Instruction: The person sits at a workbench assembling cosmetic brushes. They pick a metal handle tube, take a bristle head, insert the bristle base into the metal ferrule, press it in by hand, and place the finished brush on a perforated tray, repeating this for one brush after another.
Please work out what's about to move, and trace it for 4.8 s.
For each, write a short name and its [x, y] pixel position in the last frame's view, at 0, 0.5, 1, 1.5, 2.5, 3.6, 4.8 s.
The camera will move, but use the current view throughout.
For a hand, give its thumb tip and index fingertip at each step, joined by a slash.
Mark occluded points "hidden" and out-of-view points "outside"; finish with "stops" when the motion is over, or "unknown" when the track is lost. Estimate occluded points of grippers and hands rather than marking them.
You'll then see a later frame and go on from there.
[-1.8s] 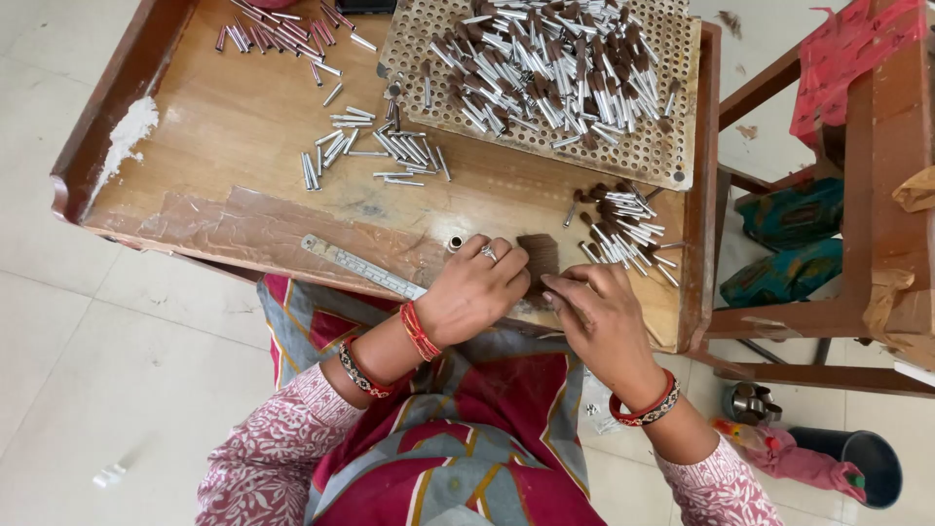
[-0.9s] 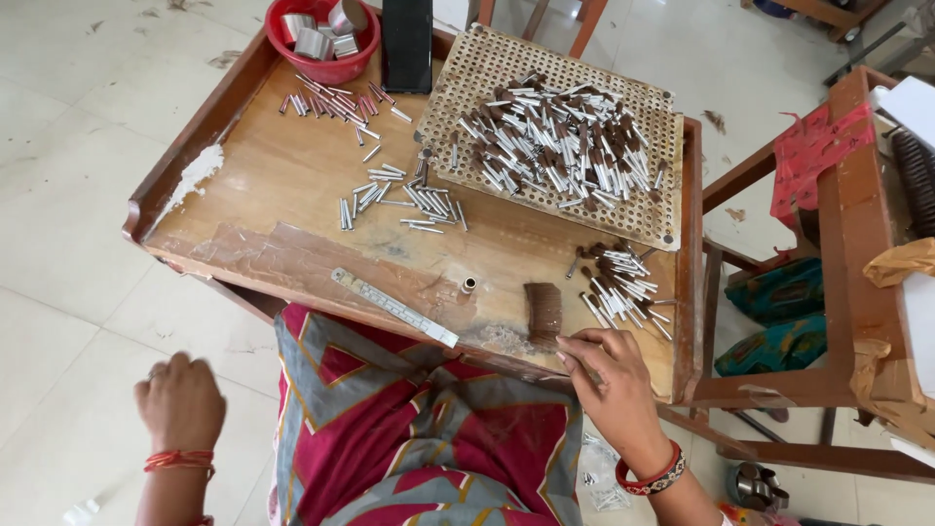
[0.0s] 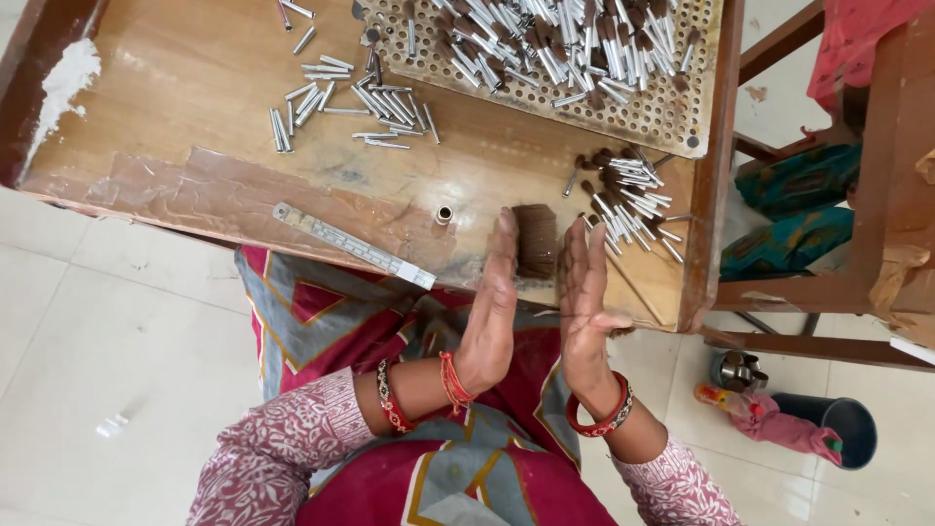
small brass shaping cup: [443, 216] [443, 216] [443, 216] [443, 216] [443, 216] [443, 216] [494, 301]
small tuft of brown bristles: hidden hidden hidden hidden hidden [523, 339] [514, 308]
left hand: [506, 289]/[504, 220] [539, 271]/[545, 204] [540, 264]/[552, 228] [536, 273]/[569, 192] [513, 269]/[514, 222] [519, 346]/[523, 351] [482, 314]/[487, 293]
right hand: [623, 320]/[598, 227] [569, 321]/[545, 292] [584, 305]/[551, 292] [552, 303]/[548, 292] [544, 314]/[536, 295] [527, 354]/[527, 336] [521, 316]/[525, 301]

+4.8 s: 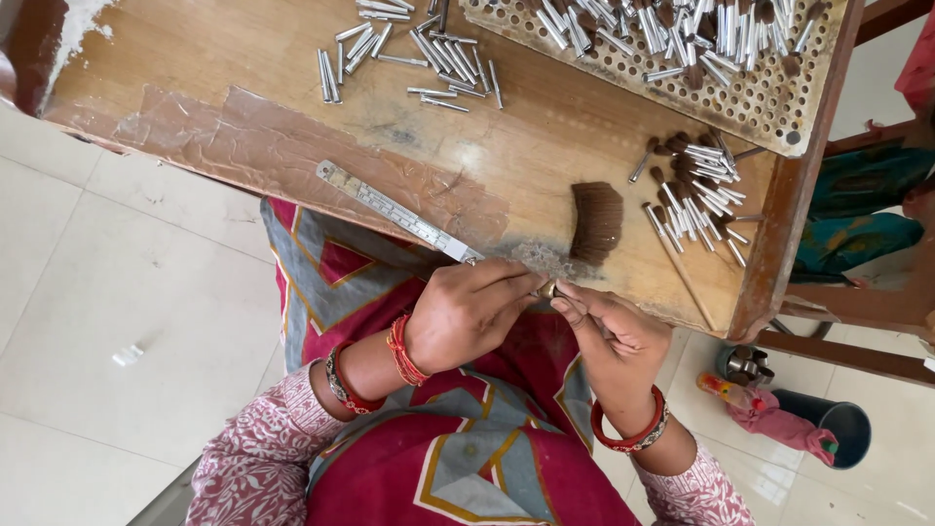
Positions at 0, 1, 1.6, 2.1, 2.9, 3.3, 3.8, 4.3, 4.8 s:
small brass shaping cup: [548, 289] [551, 286] [560, 283] [546, 263] [547, 274] [549, 271] [547, 268] stops
small tuft of brown bristles: [557, 294] hidden hidden hidden hidden hidden hidden [552, 310] [547, 321]
left hand: [527, 299]/[537, 278] [527, 287]/[537, 247] [416, 118]/[432, 101] [512, 297]/[504, 255] [548, 291]/[536, 261] [533, 281]/[537, 262] [530, 288]/[530, 271] [534, 306]/[549, 313] [536, 321]/[542, 325]
right hand: [564, 304]/[569, 288] [553, 296]/[561, 272] [552, 289]/[561, 272] [540, 272]/[546, 260] [551, 292]/[553, 264] [547, 299]/[555, 260] [545, 278]/[544, 262] [566, 315]/[564, 303] [565, 327]/[565, 313]

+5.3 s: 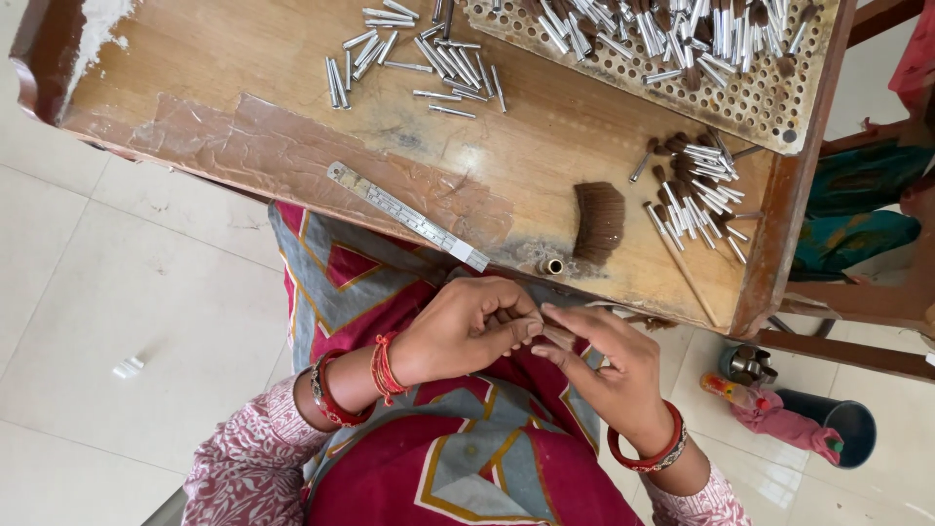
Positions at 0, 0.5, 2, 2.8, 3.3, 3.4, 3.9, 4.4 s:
silver ferrule tube: hidden hidden [556, 333] [544, 311] [547, 312] [545, 314] [550, 314] [542, 320]
left hand: [531, 327]/[529, 326] [532, 334]/[531, 338] [533, 312]/[536, 309] [525, 297]/[524, 292] [526, 301]/[528, 295] [525, 300]/[526, 294] [529, 308]/[530, 295] [520, 313]/[525, 301]
right hand: [544, 350]/[551, 306] [549, 344]/[544, 325] [572, 336]/[576, 328] [552, 326]/[558, 305] [560, 327]/[562, 298] [556, 330]/[558, 300] [565, 336]/[564, 305] [551, 333]/[556, 309]

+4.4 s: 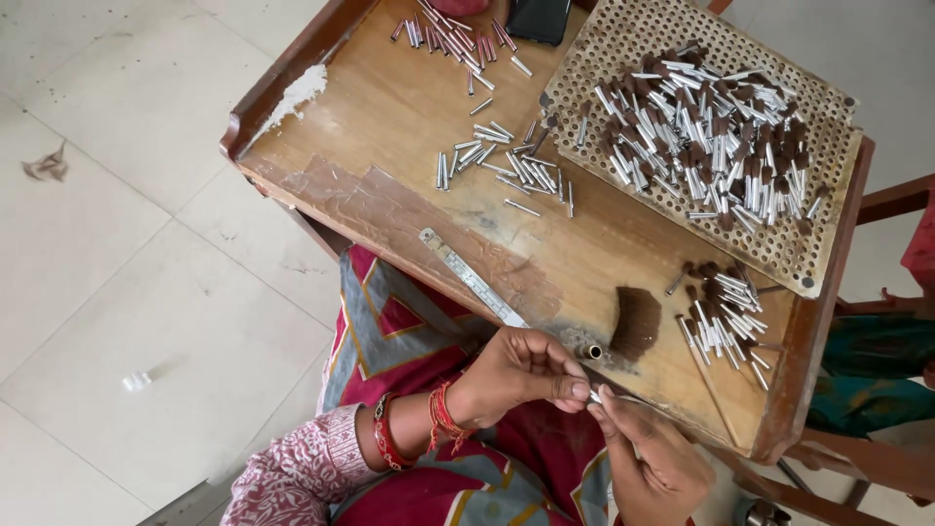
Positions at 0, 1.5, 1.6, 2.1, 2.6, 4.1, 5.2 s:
silver ferrule tube: [595, 396] [591, 374] [593, 380] [579, 316] [588, 332] [603, 393] [636, 394]
thin wooden stick: [709, 383] [709, 383] [709, 383] [688, 401] [623, 394] [712, 375] [712, 375]
left hand: [575, 385]/[580, 376] [586, 386]/[595, 371] [584, 383]/[590, 371] [578, 323]/[578, 314] [587, 342]/[586, 332] [594, 408]/[596, 394] [563, 438]/[574, 432]
right hand: [600, 410]/[610, 386] [601, 400]/[613, 385] [605, 398]/[620, 385] [683, 409]/[695, 390] [627, 410]/[630, 386] [613, 395]/[617, 388] [635, 393]/[628, 390]

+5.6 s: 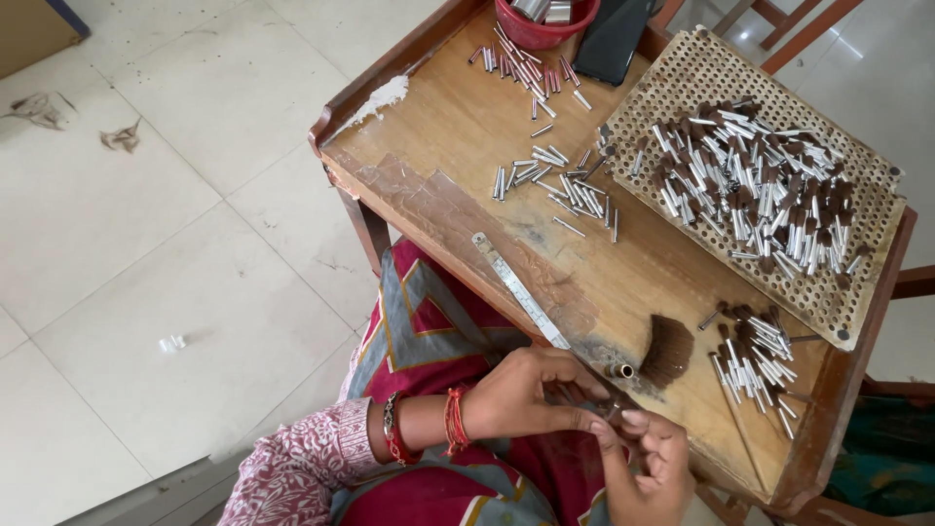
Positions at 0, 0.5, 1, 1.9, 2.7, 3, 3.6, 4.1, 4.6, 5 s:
silver ferrule tube: [608, 412] [597, 383] [588, 378] [597, 410] [580, 393] [582, 373] [579, 367] [718, 392] [732, 381] [732, 381]
small tuft of brown bristles: [621, 405] hidden hidden hidden hidden [571, 363] [567, 358] [708, 377] [721, 363] [721, 363]
left hand: [595, 428]/[596, 396] [590, 396]/[594, 384] [580, 390]/[585, 381] [585, 423]/[593, 413] [563, 384]/[573, 377] [548, 331]/[554, 317] [550, 338]/[557, 321] [619, 347]/[628, 321] [676, 373]/[697, 349] [675, 379]/[732, 325]
right hand: [606, 427]/[633, 414] [588, 417]/[614, 404] [619, 413]/[619, 406] [610, 405]/[611, 403] [585, 407]/[594, 389] [587, 387]/[590, 371] [581, 389]/[585, 368] [713, 411]/[724, 393] [699, 429]/[683, 390] [680, 412]/[684, 392]

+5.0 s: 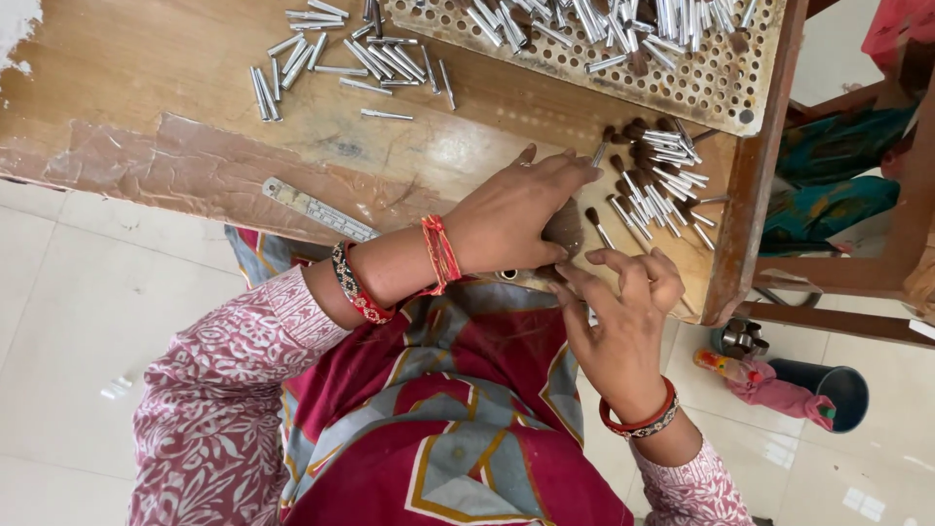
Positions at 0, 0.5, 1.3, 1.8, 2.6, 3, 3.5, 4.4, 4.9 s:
small tuft of brown bristles: hidden [543, 282] [541, 272] [540, 266] hidden hidden [543, 274] [526, 308] [537, 336]
left hand: [556, 254]/[594, 169] [553, 251]/[588, 178] [482, 274]/[484, 252] [520, 258]/[523, 230] [554, 249]/[602, 173] [557, 236]/[602, 173] [554, 238]/[600, 176] [512, 332]/[511, 304] [513, 328]/[511, 319]
right hand: [569, 290]/[564, 270] [569, 297]/[561, 290] [550, 302]/[549, 293] [555, 280]/[555, 263] [568, 289]/[558, 261] [571, 290]/[559, 268] [567, 293]/[558, 278] [544, 319]/[541, 302] [524, 345]/[533, 313]

